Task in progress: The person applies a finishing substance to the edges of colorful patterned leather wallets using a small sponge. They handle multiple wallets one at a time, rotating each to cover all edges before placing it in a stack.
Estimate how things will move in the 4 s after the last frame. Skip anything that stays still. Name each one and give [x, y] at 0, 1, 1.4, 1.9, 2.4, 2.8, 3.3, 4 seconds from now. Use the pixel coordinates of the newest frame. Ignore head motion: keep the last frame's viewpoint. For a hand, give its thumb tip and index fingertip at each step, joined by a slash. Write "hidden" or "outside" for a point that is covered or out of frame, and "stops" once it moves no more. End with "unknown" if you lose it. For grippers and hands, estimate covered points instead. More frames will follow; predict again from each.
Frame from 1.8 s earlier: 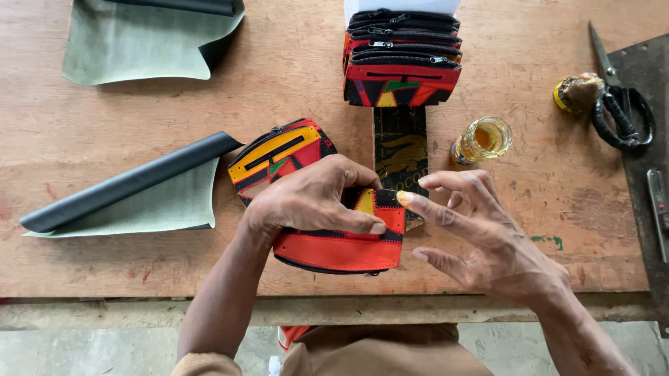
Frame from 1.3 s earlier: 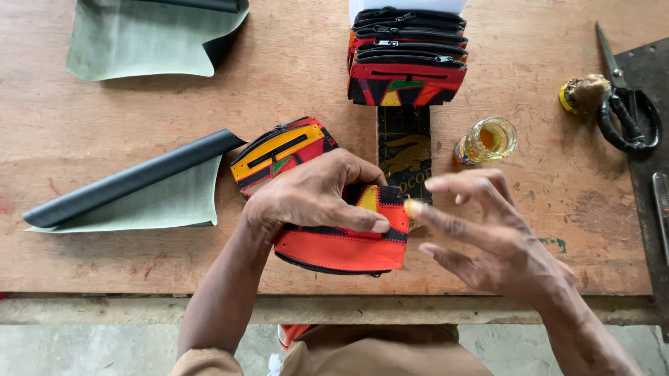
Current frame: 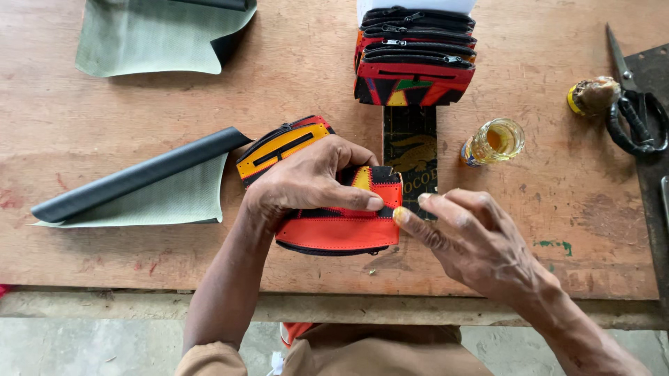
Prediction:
patchwork wallet with red zipper band: [341, 212] [396, 229] [424, 262] [392, 214] [377, 208] [383, 206] [385, 210] [383, 204]
left hand: [381, 208]/[374, 198] [376, 231]/[395, 202] [393, 237]/[397, 221] [370, 218]/[377, 173] [373, 212]/[384, 187] [376, 205]/[388, 189] [383, 209]/[396, 183] [380, 203]/[389, 174]
right hand: [429, 234]/[401, 217] [431, 242]/[465, 145] [453, 216]/[541, 105] [474, 200]/[513, 123] [490, 194]/[495, 157] [583, 193]/[645, 127] [433, 247]/[438, 174] [443, 204]/[435, 169]

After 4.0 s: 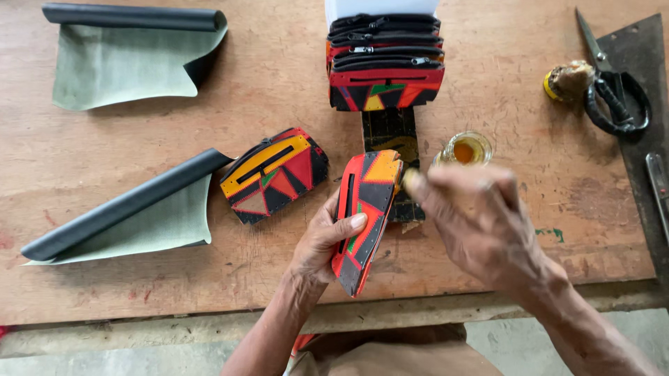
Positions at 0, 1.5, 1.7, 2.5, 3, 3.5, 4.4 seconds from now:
patchwork wallet with red zipper band: [367, 217] [371, 207] [372, 207] [374, 198] [362, 179] [356, 181] [368, 197]
left hand: [362, 218]/[371, 186] [363, 222]/[369, 191] [367, 222]/[372, 189] [370, 215]/[371, 177] [360, 197]/[360, 167] [358, 211]/[354, 159] [362, 215]/[353, 159]
right hand: [425, 214]/[409, 183] [482, 195]/[481, 154] [496, 203]/[504, 171] [411, 274]/[415, 167] [392, 287]/[386, 225] [396, 258]/[379, 235] [405, 235]/[378, 228]

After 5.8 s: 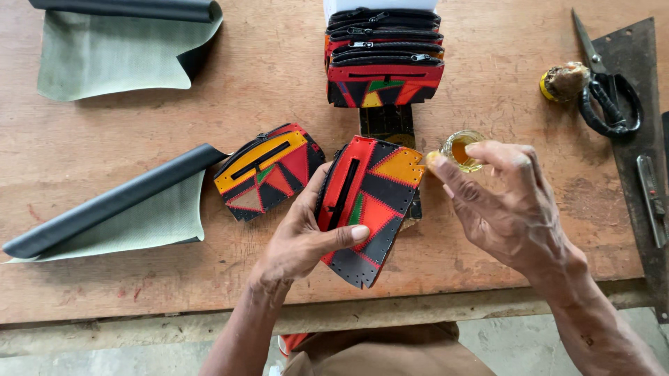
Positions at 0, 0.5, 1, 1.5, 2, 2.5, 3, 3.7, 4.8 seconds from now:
patchwork wallet with red zipper band: [370, 208] [367, 200] [362, 195] [357, 187] [352, 178] [345, 176] [327, 177] [345, 233] [340, 220]
left hand: [366, 233]/[349, 161] [368, 225]/[349, 156] [364, 219]/[344, 151] [361, 210]/[333, 143] [357, 202]/[332, 139] [350, 196]/[317, 136] [334, 198]/[325, 165] [336, 274]/[339, 237] [337, 263]/[338, 225]
right hand: [450, 190]/[433, 164] [431, 222]/[412, 196] [423, 252]/[395, 238] [429, 233]/[397, 202] [426, 244]/[390, 215] [415, 248]/[374, 233] [485, 198]/[490, 164] [429, 289]/[435, 186] [404, 305]/[382, 233]

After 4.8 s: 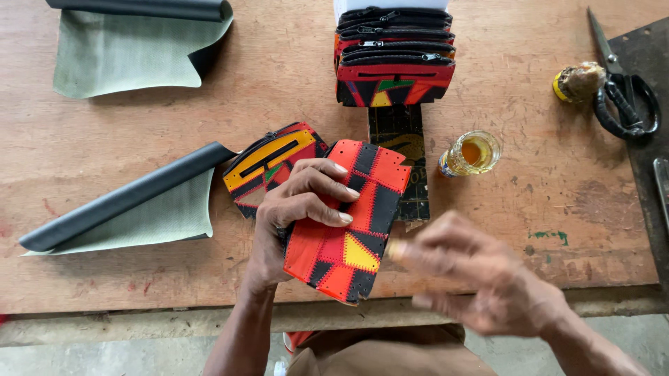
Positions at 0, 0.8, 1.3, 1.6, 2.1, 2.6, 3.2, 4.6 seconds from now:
patchwork wallet with red zipper band: [347, 219] [335, 200] [332, 193] [332, 190] [281, 161] [325, 178] [358, 172] [348, 165]
left hand: [343, 262]/[346, 224] [340, 233]/[336, 203] [345, 229]/[335, 197] [344, 224]/[334, 194] [265, 175]/[280, 146] [325, 203]/[327, 170] [356, 188]/[360, 168] [357, 173]/[353, 157]
right hand: [410, 306]/[390, 233] [402, 272]/[381, 246] [405, 271]/[377, 241] [403, 269]/[383, 243] [492, 208]/[494, 165] [490, 203]/[496, 163] [427, 256]/[441, 167] [435, 211]/[398, 196]

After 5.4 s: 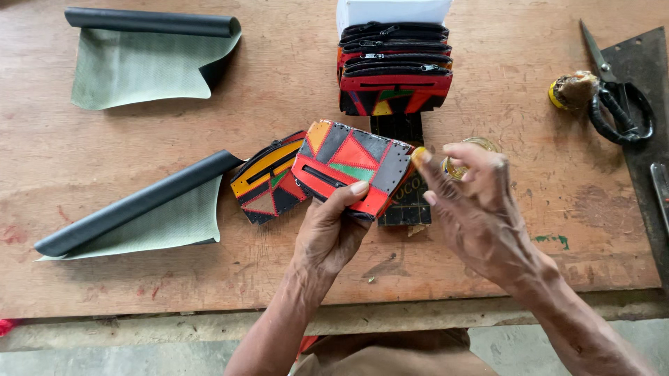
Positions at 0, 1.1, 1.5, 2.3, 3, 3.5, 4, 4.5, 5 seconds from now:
patchwork wallet with red zipper band: [353, 169] [326, 161] [326, 159] [323, 158] [328, 152] [305, 215] [308, 227] [304, 222] [301, 211]
left hand: [359, 186]/[356, 163] [352, 191]/[328, 160] [353, 187]/[329, 156] [354, 184]/[341, 163] [338, 181]/[332, 160] [300, 164]/[308, 183] [312, 175]/[310, 198] [312, 168]/[305, 192] [306, 163]/[302, 183]
right hand: [426, 198]/[416, 170] [414, 230]/[405, 181] [414, 220]/[392, 188] [400, 242]/[389, 187] [471, 204]/[484, 166] [470, 208]/[494, 163] [402, 272]/[393, 207] [406, 251]/[393, 217] [411, 254]/[388, 225]

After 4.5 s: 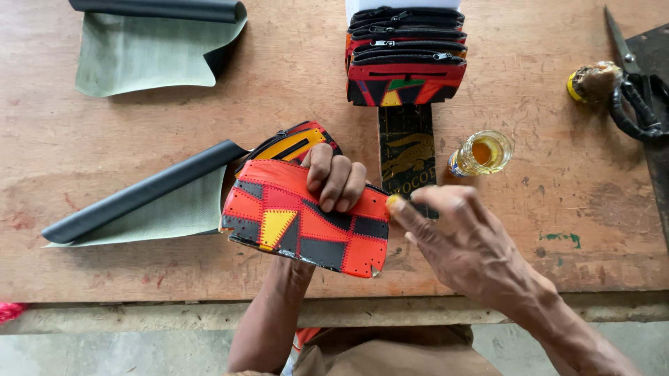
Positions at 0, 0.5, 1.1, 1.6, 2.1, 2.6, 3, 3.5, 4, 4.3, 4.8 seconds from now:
patchwork wallet with red zipper band: [306, 216] [303, 205] [304, 205] [295, 200] [282, 190] [418, 111] [426, 88] [422, 82] [411, 91] stops
patchwork wallet with yellow zipper band: [290, 162] [290, 162] [290, 162] [290, 162] [290, 162] [290, 162] [290, 162] [290, 162] [290, 162] [290, 162] [305, 169]
left hand: [315, 161]/[308, 186] [309, 155]/[305, 176] [309, 157]/[305, 176] [296, 144]/[296, 172] [291, 142]/[291, 156] [403, 104]/[414, 93] [431, 75]/[435, 63] [429, 86]/[434, 40] [352, 83]/[354, 56] [324, 169]/[302, 112] [310, 195]/[296, 149]
right hand: [411, 247]/[398, 213] [416, 251]/[393, 221] [413, 259]/[392, 232] [401, 245]/[388, 218] [411, 278]/[388, 261] [446, 252]/[432, 229] [458, 249]/[446, 220] [460, 230]/[472, 192] [456, 138]/[538, 48] [489, 165]/[528, 87] [482, 194]/[489, 153]

